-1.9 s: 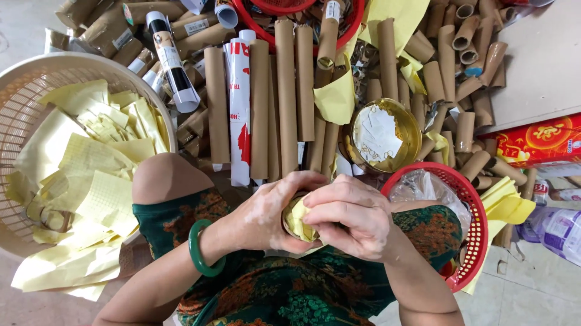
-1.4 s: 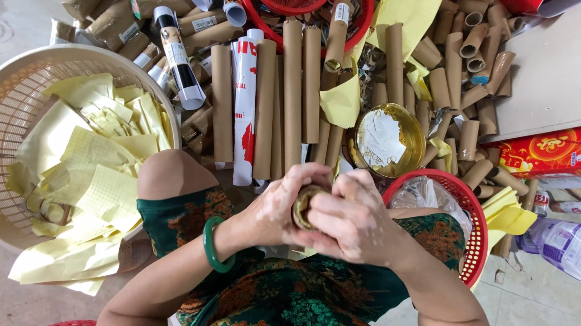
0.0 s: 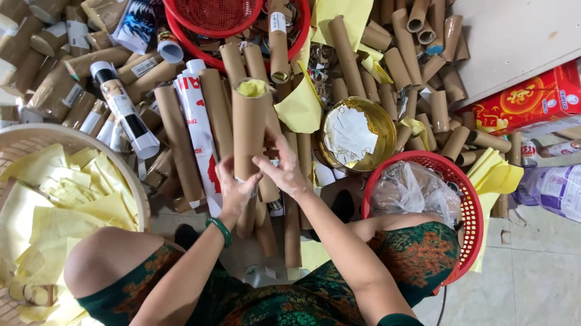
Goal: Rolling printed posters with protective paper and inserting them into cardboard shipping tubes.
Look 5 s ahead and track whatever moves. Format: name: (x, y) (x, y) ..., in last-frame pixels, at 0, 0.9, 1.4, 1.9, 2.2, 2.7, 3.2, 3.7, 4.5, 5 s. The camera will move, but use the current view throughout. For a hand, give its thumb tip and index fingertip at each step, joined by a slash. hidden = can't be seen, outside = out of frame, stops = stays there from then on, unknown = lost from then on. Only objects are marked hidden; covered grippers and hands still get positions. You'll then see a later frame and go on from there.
cardboard tube plugged with yellow paper: (250, 129) (288, 39) (279, 23) (285, 42) (290, 64) stops
rolled white poster with red print: (202, 140) (202, 140) (202, 140) (202, 140) (207, 128) (230, 129) (244, 149) (282, 119) (330, 114) (322, 119)
long brown cardboard tube: (219, 127) (219, 127) (219, 127) (219, 127) (219, 127) (219, 127) (219, 127) (222, 126) (219, 112) (212, 114)
left hand: (263, 175)/(238, 158) (281, 90)/(272, 89) (279, 109)/(280, 105) (220, 110)/(216, 107) (224, 146)/(197, 138) (232, 133)/(224, 131) (256, 153)/(250, 148) (232, 151)/(222, 146) (243, 139)/(242, 141) (251, 160)/(242, 150)
right hand: (255, 160)/(264, 126) (286, 132)/(294, 120) (280, 100)/(293, 86) (310, 96)/(305, 99) (296, 127)/(293, 129) (244, 169)/(254, 152) (250, 183)/(249, 175) (281, 161)/(287, 150) (320, 143)/(327, 130) (312, 146)/(321, 131)

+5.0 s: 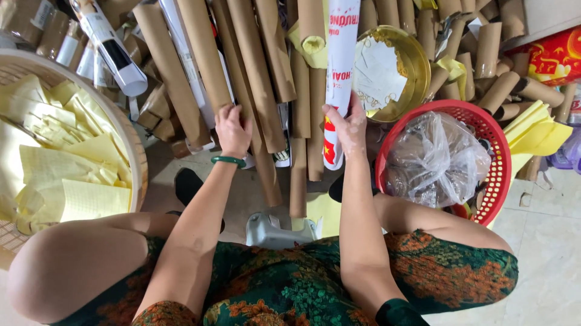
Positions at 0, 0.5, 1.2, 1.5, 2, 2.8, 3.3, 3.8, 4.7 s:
rolled white poster with red print: (340, 77) (250, 83) (232, 83) (229, 103) (206, 88) (211, 88) (208, 83) (206, 86) (289, 108)
empty brown cardboard tube: (300, 91) (300, 91) (301, 107) (282, 123) (243, 81) (239, 85) (237, 81) (237, 81) (223, 94)
long brown cardboard tube: (206, 59) (202, 74) stops
left hand: (252, 119)/(243, 106) (260, 114)/(249, 103) (244, 106)/(239, 98) (244, 111)/(247, 103) (230, 104)/(227, 92) (224, 105)/(223, 96) (221, 99)/(223, 91) (223, 100)/(221, 91) (297, 165)/(275, 142)
right hand: (323, 108)/(336, 91) (313, 120)/(319, 112) (304, 145)/(310, 131) (285, 186)/(285, 164) (264, 162)/(262, 137) (260, 164)/(259, 137) (260, 159)/(257, 134) (259, 159)/(262, 131) (295, 81)/(296, 72)

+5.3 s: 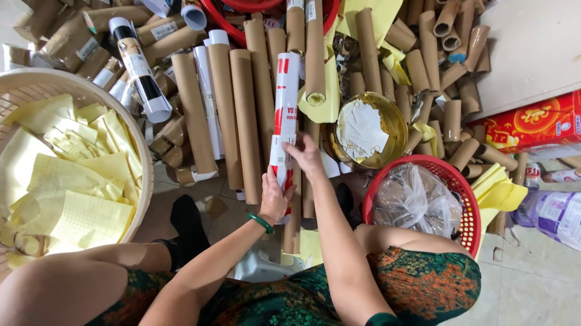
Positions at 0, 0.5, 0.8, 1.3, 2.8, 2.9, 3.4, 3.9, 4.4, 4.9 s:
rolled white poster with red print: (284, 134) (281, 150) (294, 154) stops
empty brown cardboard tube: (247, 127) (247, 127) (247, 127) (247, 127) (247, 127) (247, 127) (247, 127) (247, 127) (238, 107) (241, 114)
white barcode shipping label: (284, 149) (271, 138) (264, 126) (266, 130) (273, 125) (273, 125) (293, 119) (278, 131) (257, 132) (256, 132)
white label backing paper: hidden hidden hidden hidden hidden hidden (276, 127) (196, 124) (167, 129) hidden
left hand: (292, 188)/(271, 166) (279, 149)/(275, 140) (266, 127)/(271, 124) (266, 127)/(270, 125) (257, 124)/(261, 128) (262, 127)/(267, 129) (276, 136)/(277, 127) (198, 122)/(186, 116) (255, 152)/(240, 132) (259, 152)/(237, 135)
right hand: (285, 143)/(294, 134) (285, 145)/(286, 146) (290, 137)/(289, 136) (290, 138)/(288, 138) (281, 135)/(283, 130) (272, 141)/(277, 128) (295, 129)/(295, 124) (292, 126)/(292, 126) (269, 125)/(269, 125) (263, 129)/(267, 125)

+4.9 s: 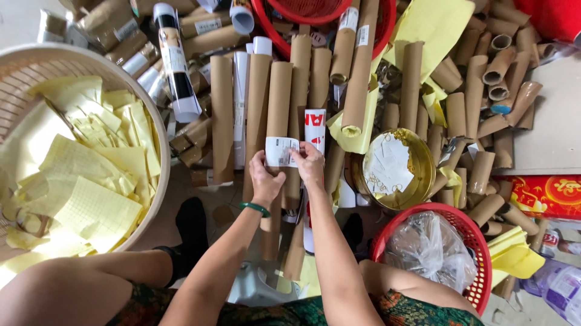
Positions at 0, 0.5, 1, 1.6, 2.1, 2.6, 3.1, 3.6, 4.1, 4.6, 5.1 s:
rolled white poster with red print: (313, 179) (313, 179) (313, 179) (290, 164) (302, 183) (331, 195) (311, 152) (319, 93) (270, 85) (253, 87) (251, 84)
empty brown cardboard tube: (276, 140) (303, 157) (261, 142) (287, 152) stops
white barcode shipping label: (281, 151) (300, 158) (262, 160) (284, 158) stops
left hand: (281, 173)/(263, 152) (288, 181)/(284, 158) (265, 144)/(261, 141) (302, 165)/(298, 152) (317, 186)/(315, 172) (319, 218)/(316, 197) (319, 153)/(319, 146) (311, 47)/(326, 44) (260, 35)/(268, 44) (246, 40)/(251, 52) (241, 37)/(246, 44)
right hand: (290, 151)/(294, 147) (299, 154)/(301, 142) (292, 164)/(300, 152) (307, 169)/(312, 152) (329, 165)/(333, 167) (411, 174)/(417, 176) (433, 174)/(445, 171) (325, 166)/(310, 146) (365, 203)/(367, 197) (326, 187)/(319, 182) (312, 187)/(316, 181)

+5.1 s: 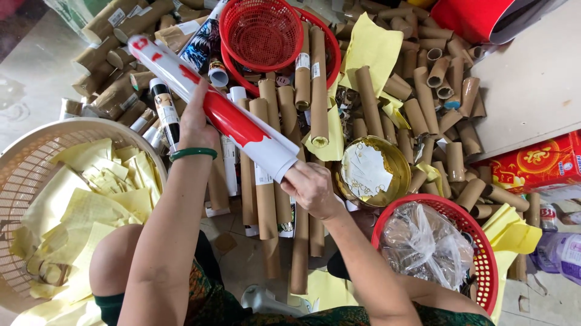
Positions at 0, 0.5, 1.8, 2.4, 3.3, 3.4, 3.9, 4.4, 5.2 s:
rolled white poster with red print: (214, 110) (195, 83) (300, 80) (325, 120) (325, 154) (322, 154) (321, 150) (286, 134) (263, 147)
left hand: (203, 81)/(209, 86) (195, 69)/(205, 71) (316, 131)/(306, 115) (327, 152)/(319, 140) (328, 173)/(321, 167) (327, 171)/(319, 166) (326, 152)/(326, 154) (289, 144)/(287, 145) (268, 155)/(268, 154)
right hand: (277, 179)/(279, 173) (297, 163)/(294, 160) (337, 172)/(338, 172) (333, 179)/(331, 178) (346, 172)/(352, 166) (350, 172)/(352, 170) (357, 156)/(357, 153) (293, 157)/(294, 147) (288, 165)/(285, 159)

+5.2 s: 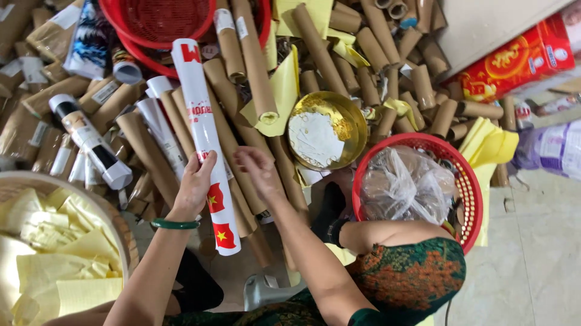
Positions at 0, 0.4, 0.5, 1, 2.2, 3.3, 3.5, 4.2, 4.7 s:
rolled white poster with red print: (205, 145) (208, 114) (207, 116) (147, 149) (60, 281) (252, 147) (291, 195) (264, 182) (190, 212)
large yellow paper sheet: hidden hidden hidden hidden hidden (297, 146) (300, 185) (324, 180) (427, 173)
left hand: (213, 153)/(215, 151) (221, 146)/(220, 138) (223, 143)/(221, 132) (179, 184)/(158, 171) (86, 267)/(87, 271) (261, 198)/(263, 167) (295, 207)/(292, 190) (268, 200)/(272, 165) (208, 228)/(199, 157)
right hand: (241, 156)/(236, 149) (230, 162)/(234, 142) (231, 161)/(237, 139) (188, 189)/(184, 171) (90, 232)/(88, 228) (367, 160)/(353, 141) (374, 186)/(386, 163) (344, 175)/(344, 173) (437, 232)/(464, 209)

